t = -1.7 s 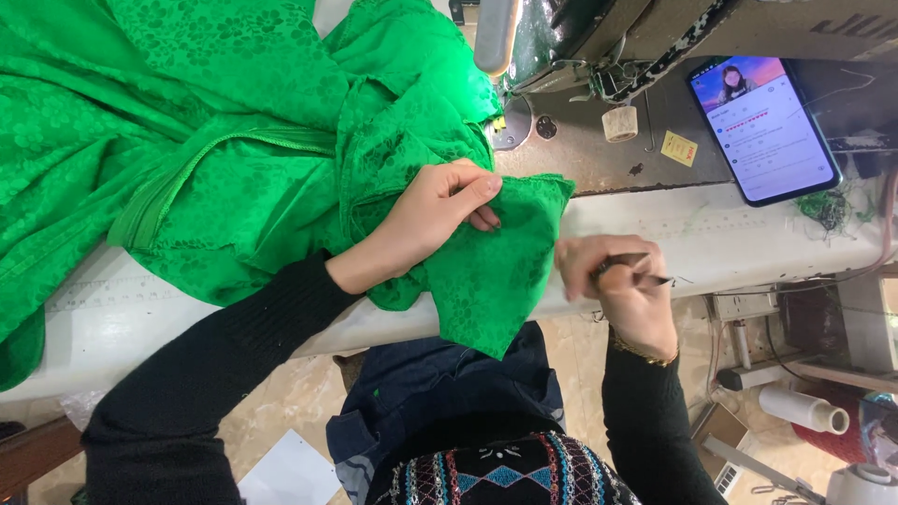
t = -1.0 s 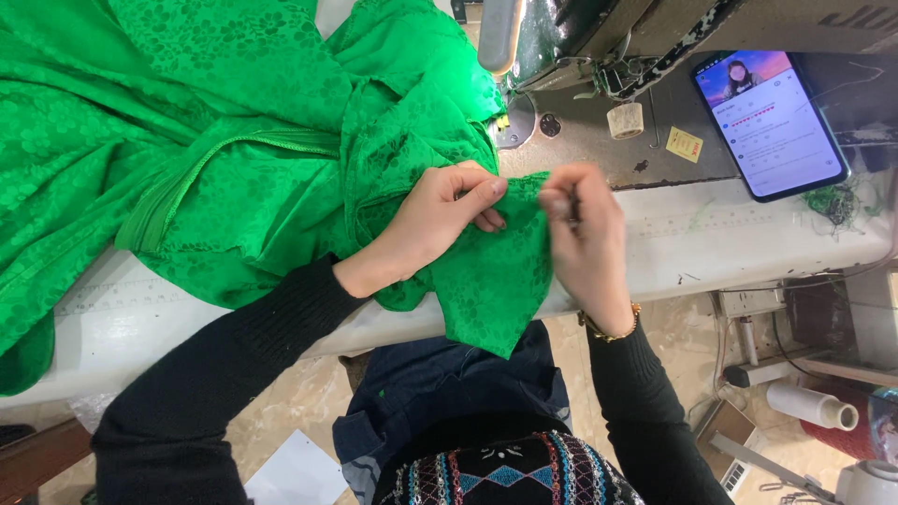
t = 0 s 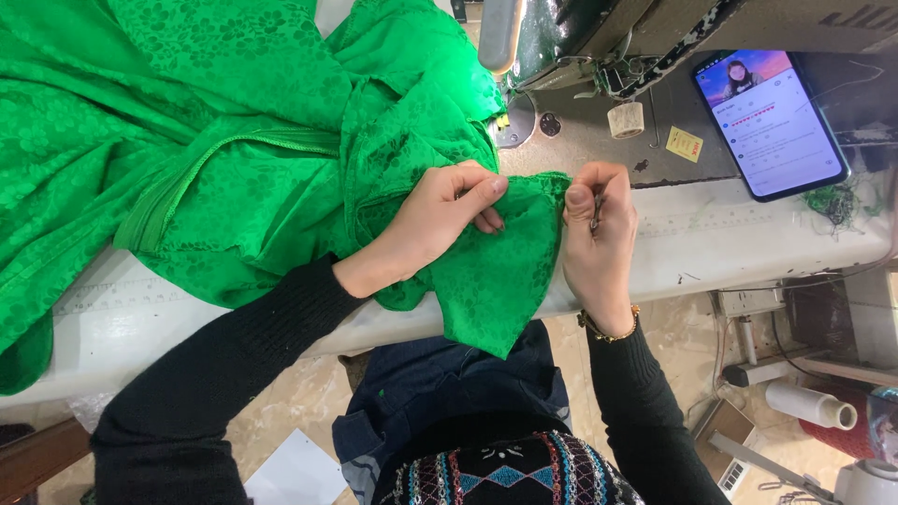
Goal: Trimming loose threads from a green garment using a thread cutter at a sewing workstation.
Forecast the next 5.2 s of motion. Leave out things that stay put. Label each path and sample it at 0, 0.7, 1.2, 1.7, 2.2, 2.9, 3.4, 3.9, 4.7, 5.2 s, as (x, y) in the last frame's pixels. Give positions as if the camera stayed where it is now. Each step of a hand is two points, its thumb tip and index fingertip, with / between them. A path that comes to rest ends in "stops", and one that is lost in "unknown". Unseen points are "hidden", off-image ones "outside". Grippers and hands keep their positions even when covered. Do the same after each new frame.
metal thread snips: (596, 212) (572, 236) (569, 214) (525, 218) (562, 208) (584, 209) (590, 214) (545, 229) (570, 198) (606, 192)
left hand: (499, 183)/(513, 197) (530, 233)/(551, 195) (522, 198)/(521, 202) (521, 193)/(514, 203) (516, 181)/(512, 192) (501, 182)/(504, 170) (543, 237)/(541, 265) (489, 178)/(497, 192) (512, 195)/(488, 230) (512, 191)/(481, 225)
right hand: (579, 181)/(573, 189) (550, 210)/(554, 215) (564, 219)/(556, 200) (528, 224)/(545, 230) (558, 206)/(544, 197) (534, 201)/(551, 162) (533, 192)/(552, 189) (525, 202)/(519, 201) (524, 175)/(532, 176) (581, 167)/(573, 172)

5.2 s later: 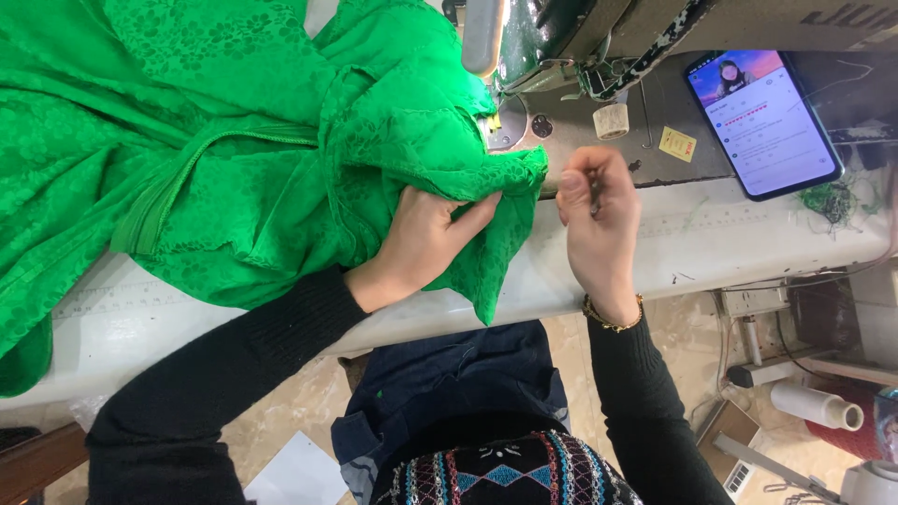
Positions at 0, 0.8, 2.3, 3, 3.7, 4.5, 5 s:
metal thread snips: (595, 194) (523, 219) (548, 190) (578, 203) (572, 195) (547, 189) (552, 190)
left hand: (500, 193)/(471, 227) (488, 170)/(485, 182) (504, 192)/(492, 200) (483, 187)/(473, 220) (492, 186)/(498, 201) stops
right hand: (569, 169)/(562, 173) (517, 199)/(501, 196) (501, 184)/(508, 181) (529, 180)/(542, 151) (529, 181)/(538, 183) (526, 196)/(549, 183) (530, 193)/(545, 175)

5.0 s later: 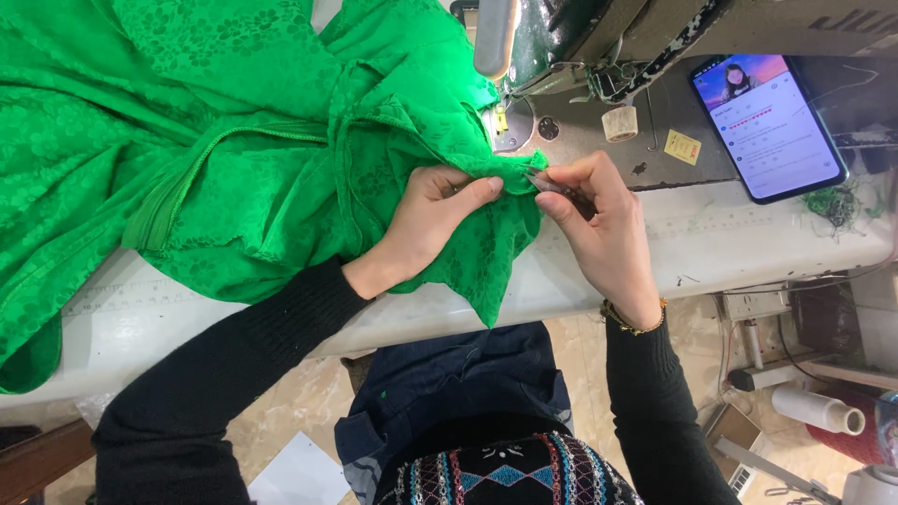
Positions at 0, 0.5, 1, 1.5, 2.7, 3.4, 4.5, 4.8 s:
metal thread snips: (558, 189) (556, 189) (571, 205) (574, 188) (535, 215) (551, 192) (552, 210) (546, 206)
left hand: (492, 186)/(500, 196) (498, 185)/(489, 214) (517, 208)/(518, 159) (505, 180)/(510, 189) (488, 157)/(473, 199) (484, 163)/(471, 206) (493, 178)/(495, 197) (497, 178)/(497, 199)
right hand: (537, 192)/(552, 174) (534, 190)/(552, 178) (526, 202)/(525, 188) (538, 180)/(538, 194) (524, 216)/(511, 179) (510, 184)/(518, 183) (531, 217)/(549, 204) (526, 208)/(544, 208)

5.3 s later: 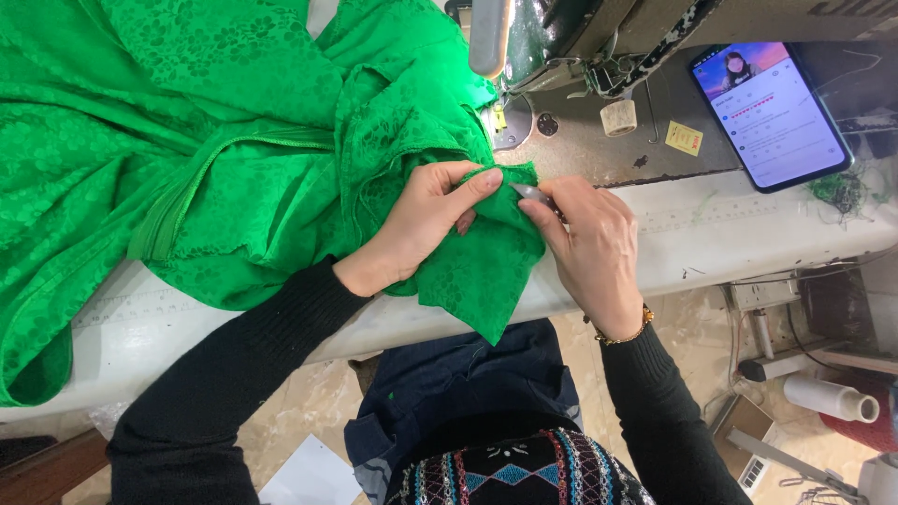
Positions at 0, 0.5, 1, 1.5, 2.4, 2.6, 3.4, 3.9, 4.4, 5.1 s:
green patterned garment: (262, 147) (257, 150) (255, 151) (253, 149) (257, 148) (257, 147) (259, 149) (259, 148) (254, 146) (202, 198)
metal thread snips: (539, 198) (554, 200) (543, 232) (541, 206) (532, 198) (571, 191) (544, 184) (533, 183) (554, 209) (637, 224)
left hand: (494, 178)/(498, 195) (483, 193)/(496, 191) (507, 177)/(516, 219) (490, 167)/(498, 166) (491, 194)/(495, 184) (495, 188)/(501, 179) (495, 182)/(506, 175) (498, 183)/(508, 181) (505, 200)/(513, 193) (370, 270)/(342, 261)
right hand: (518, 201)/(538, 199) (508, 197)/(516, 196) (515, 196)/(521, 197) (502, 216)/(528, 152) (512, 169)/(519, 170) (549, 157)/(544, 168) (523, 190)/(545, 171) (516, 192)/(539, 176) (498, 213)/(531, 176) (605, 197)/(601, 205)

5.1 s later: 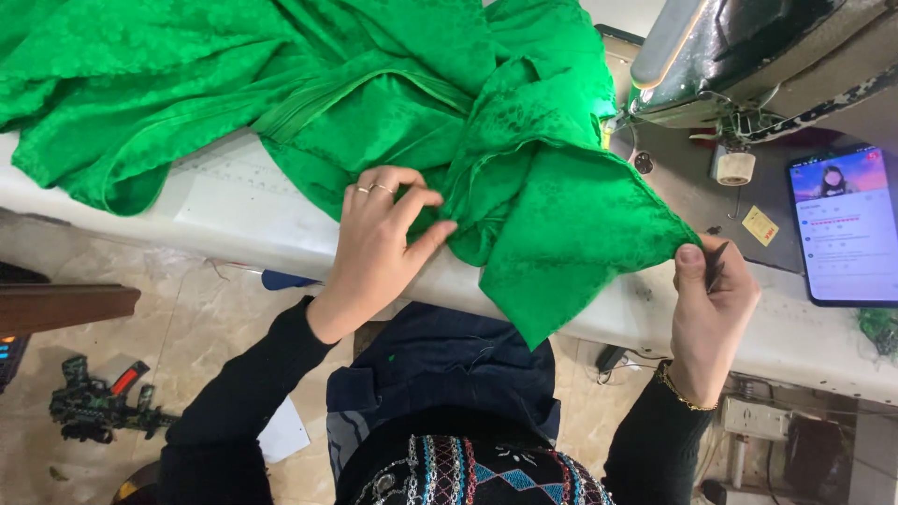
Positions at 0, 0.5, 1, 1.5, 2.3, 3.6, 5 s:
green patterned garment: (344, 101) (336, 143) (344, 126) (344, 123) (346, 120) (313, 110) (239, 41)
metal thread snips: (709, 279) (695, 286) (693, 275) (691, 269) (688, 273) (743, 297) (687, 294)
left hand: (455, 223)/(435, 204) (361, 119)/(337, 132) (357, 98)/(325, 70) (342, 130)/(322, 128) (371, 150)/(402, 130) outside (436, 19)/outside
right hand: (688, 244)/(678, 252) (676, 248)/(669, 281) (672, 242)/(668, 229) (668, 243)/(660, 236) (662, 242)/(681, 223) (711, 265)/(736, 259) (658, 276)/(664, 265)

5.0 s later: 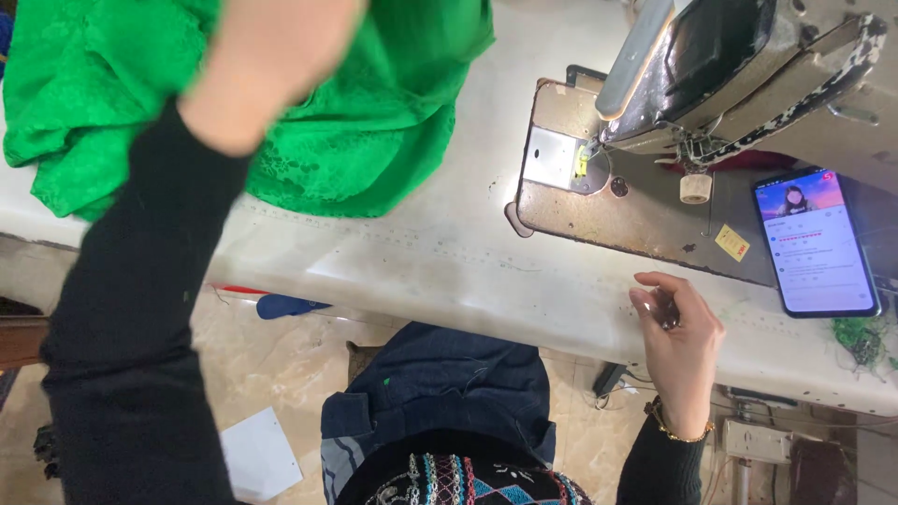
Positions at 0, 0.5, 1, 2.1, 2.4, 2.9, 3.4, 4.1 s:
green patterned garment: (246, 87) (242, 101) (271, 136) (287, 144) (290, 133) (351, 130) (348, 130) (360, 131)
metal thread snips: (662, 309) (628, 298) (538, 295) (471, 331) (589, 339) (784, 334) (608, 311) (739, 266)
left hand: (420, 66)/(409, 47) (415, 199)/(402, 214) (484, 262)/(507, 219) (480, 213)/(502, 197) (491, 201)/(520, 154) (527, 163)/(489, 175) (518, 162)/(498, 179) (520, 186)/(503, 190)
right hand: (634, 293)/(640, 282) (595, 285)/(600, 270) (502, 280)/(529, 228) (465, 321)/(458, 306) (585, 339)/(561, 312) (781, 307)/(794, 282) (579, 313)/(597, 294) (709, 253)/(703, 249)

